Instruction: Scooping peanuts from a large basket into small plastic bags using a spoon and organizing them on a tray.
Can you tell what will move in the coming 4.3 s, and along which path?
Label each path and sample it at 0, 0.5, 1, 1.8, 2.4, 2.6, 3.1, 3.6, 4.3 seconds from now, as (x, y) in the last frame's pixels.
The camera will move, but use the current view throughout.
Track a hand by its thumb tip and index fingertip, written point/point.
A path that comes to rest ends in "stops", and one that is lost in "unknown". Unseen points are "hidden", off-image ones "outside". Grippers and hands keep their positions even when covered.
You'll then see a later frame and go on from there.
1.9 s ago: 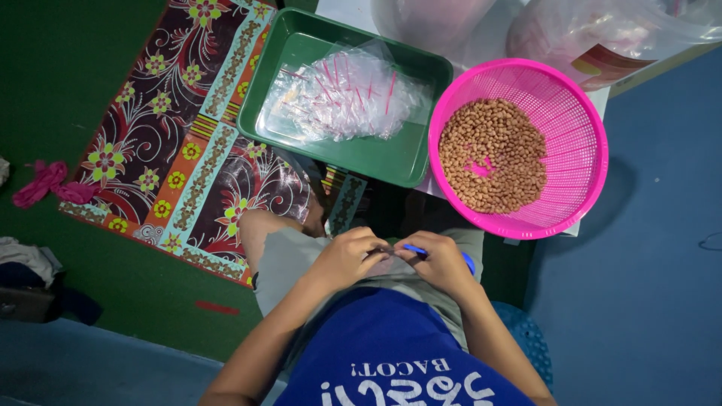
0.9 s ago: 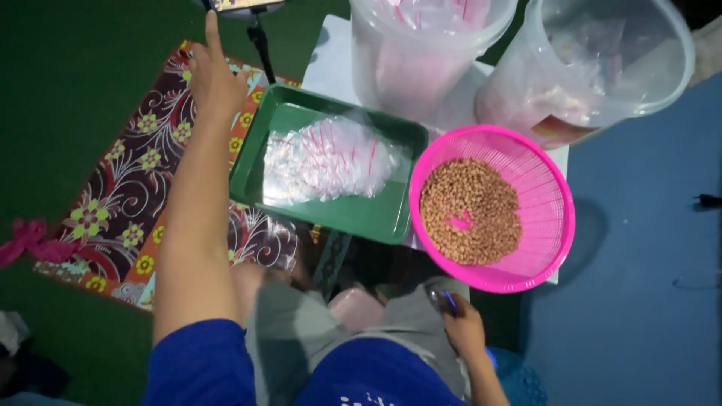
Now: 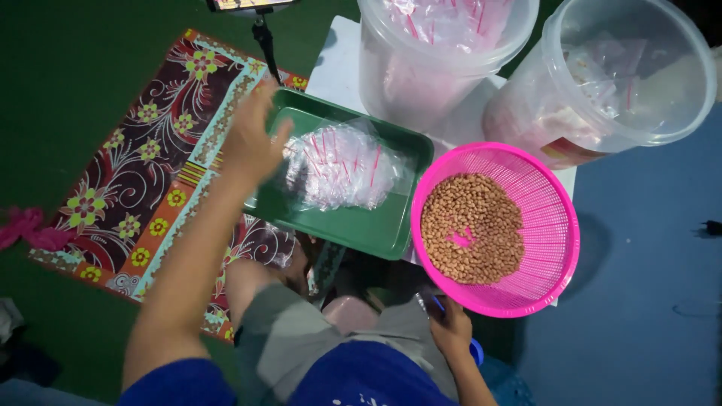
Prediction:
blue plastic scoop: (453, 324) (473, 350) (693, 251) (413, 371) (424, 361) (421, 349) (411, 341) (426, 330) (403, 337)
small clear zip bag: (426, 302) (432, 315) (678, 163) hidden hidden hidden hidden hidden hidden
small clear zip bag: hidden hidden hidden hidden (325, 145) (324, 194) (381, 335) (387, 325) (364, 332)
left hand: (286, 130)/(275, 86) (311, 312)/(325, 306) (306, 320)/(317, 305) (332, 162)/(339, 145) (316, 151)/(314, 147) (316, 200)/(316, 194) (372, 349)/(381, 333) (371, 327)/(374, 319) (370, 343)/(363, 329)
right hand: (431, 312)/(436, 301) (458, 324)/(457, 310) (688, 181)/outside (394, 373)/(392, 360) (390, 362)/(388, 352) (387, 348)/(384, 334) (388, 344)/(385, 333) (398, 325)/(407, 318) (366, 334)/(373, 326)

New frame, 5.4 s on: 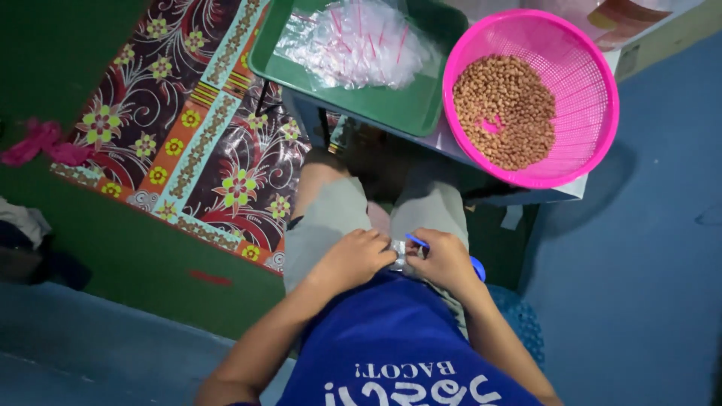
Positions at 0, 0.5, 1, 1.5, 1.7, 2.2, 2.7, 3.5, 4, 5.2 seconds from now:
blue plastic scoop: (442, 253) (504, 236) (527, 178) (517, 175) (519, 176) (517, 176) (515, 174) (513, 175) (521, 182) (517, 179)
small clear zip bag: (398, 254) (383, 211) (386, 185) (379, 192) (379, 192) (380, 193) (381, 192) (382, 195) (388, 193) (387, 200)
left hand: (387, 253)/(393, 256) (375, 219)/(377, 210) (374, 195)/(376, 186) (369, 198)/(369, 191) (369, 199)/(369, 192) (371, 200)/(371, 193) (371, 199)/(371, 192) (370, 203)/(370, 196) (376, 201)/(378, 192) (376, 204)/(378, 196)
right hand: (408, 258)/(413, 251) (545, 225)/(505, 217) (586, 201)/(556, 183) (573, 193)/(542, 179) (574, 194)/(543, 180) (571, 191)/(540, 178) (567, 189)/(539, 176) (569, 190)/(536, 176) (576, 199)/(545, 186) (573, 196)/(540, 182)

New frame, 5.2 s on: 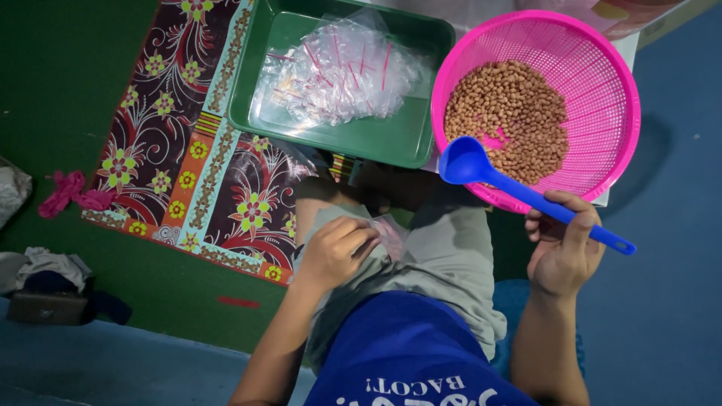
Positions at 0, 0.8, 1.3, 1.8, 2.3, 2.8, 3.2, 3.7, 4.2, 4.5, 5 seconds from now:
blue plastic scoop: (528, 196) (525, 195) (525, 196) (525, 196) (524, 196) (525, 197) (524, 196) (523, 195) (518, 198) (518, 199) (548, 169)
right hand: (595, 215)/(556, 196) (591, 214)/(553, 195) (590, 213)/(552, 195) (590, 215)/(553, 196) (589, 215)/(553, 196) (589, 215)/(553, 197) (590, 214)/(552, 197) (588, 212)/(550, 195) (583, 210)/(543, 194) (581, 212)/(543, 195) (593, 208)/(577, 179)

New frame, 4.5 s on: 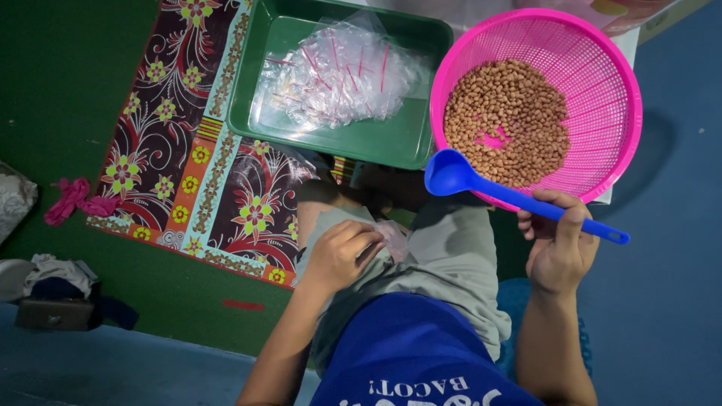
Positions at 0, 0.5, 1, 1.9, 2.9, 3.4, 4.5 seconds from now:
blue plastic scoop: (519, 198) (548, 167) (514, 159) (543, 161) (478, 147) (515, 179) (522, 141)
small clear zip bag: (390, 237) (392, 239) (396, 238) (372, 167) (364, 132) (356, 132) (364, 150)
left hand: (381, 243)/(379, 236) (381, 243)/(380, 237) (381, 241)/(380, 239) (354, 182)/(353, 173) (363, 124)/(348, 115) (349, 140)/(341, 123) (368, 155)/(360, 140)
right hand: (583, 210)/(544, 194) (594, 206)/(578, 177) (521, 179)/(518, 162) (586, 186)/(576, 166) (496, 196)/(492, 166) (558, 213)/(548, 190) (533, 156)/(534, 148)

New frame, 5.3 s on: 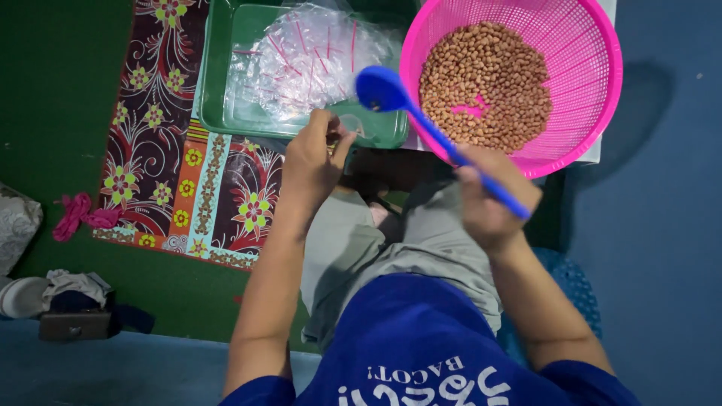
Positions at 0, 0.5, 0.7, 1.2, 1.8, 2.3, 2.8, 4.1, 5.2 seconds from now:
blue plastic scoop: (438, 138) (455, 156) (486, 194) (451, 222) (514, 244) (500, 243) (494, 234) (479, 230) (450, 224)
small clear zip bag: (347, 129) (343, 127) (345, 130) (399, 222) (487, 232) (470, 233) (465, 226) (450, 220) (406, 221)
left hand: (356, 134)/(338, 129) (354, 134)/(340, 126) (354, 134)/(344, 123) (398, 226)/(396, 224) (375, 224)/(378, 218) (398, 238)/(397, 241) (401, 237)/(396, 244) (396, 230)/(393, 231) (397, 227)/(392, 231)
right hand: (459, 167)/(458, 151) (480, 197)/(474, 172) (546, 226)/(507, 191) (417, 245)/(421, 183) (465, 250)/(469, 211) (456, 252)/(460, 221) (450, 241)/(451, 213) (433, 238)/(440, 202) (412, 232)/(415, 218)

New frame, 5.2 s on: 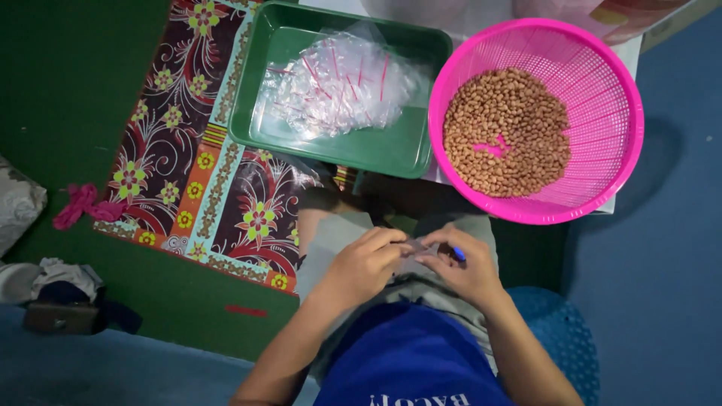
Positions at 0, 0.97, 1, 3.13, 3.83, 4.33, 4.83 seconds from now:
blue plastic scoop: (456, 255) (468, 258) (476, 254) outside (496, 298) (501, 282) (507, 282)
small clear zip bag: (414, 247) (429, 248) (435, 242) outside hidden hidden hidden
left hand: (405, 252)/(400, 256) (376, 194)/(367, 163) (361, 161)/(342, 134) (344, 262)/(348, 239) (612, 392)/(600, 394) (436, 319)/(444, 329) (379, 133)/(377, 108)
right hand: (418, 259)/(422, 245) (442, 250)/(439, 241) (450, 245)/(449, 236) outside (461, 303)/(474, 306) (457, 299)/(477, 300) (464, 307)/(484, 308)

